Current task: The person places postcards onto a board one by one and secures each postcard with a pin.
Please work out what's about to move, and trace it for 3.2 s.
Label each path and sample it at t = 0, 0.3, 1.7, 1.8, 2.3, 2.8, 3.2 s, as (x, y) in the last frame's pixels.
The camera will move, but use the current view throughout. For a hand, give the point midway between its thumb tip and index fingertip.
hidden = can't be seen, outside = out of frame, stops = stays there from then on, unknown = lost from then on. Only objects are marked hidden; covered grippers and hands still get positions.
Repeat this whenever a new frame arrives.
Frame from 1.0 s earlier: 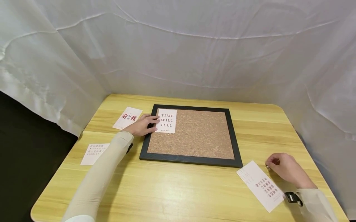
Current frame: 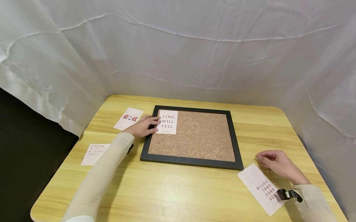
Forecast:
small metal push pin: (256, 158) (255, 156) (226, 134) (224, 132) (217, 124) (210, 119) hidden
right hand: (257, 157) (255, 155) (228, 137) (226, 135) (217, 126) (211, 120) unknown

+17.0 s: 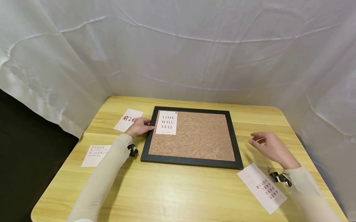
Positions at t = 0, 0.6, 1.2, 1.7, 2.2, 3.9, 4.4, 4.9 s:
right hand: (250, 138) (263, 157) (265, 170) (265, 182) (267, 190) unknown

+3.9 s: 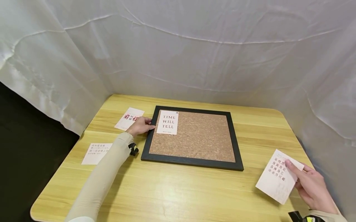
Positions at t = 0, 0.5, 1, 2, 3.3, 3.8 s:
white postcard with four lines of red Chinese text: hidden hidden hidden (252, 138) (226, 120) (214, 117)

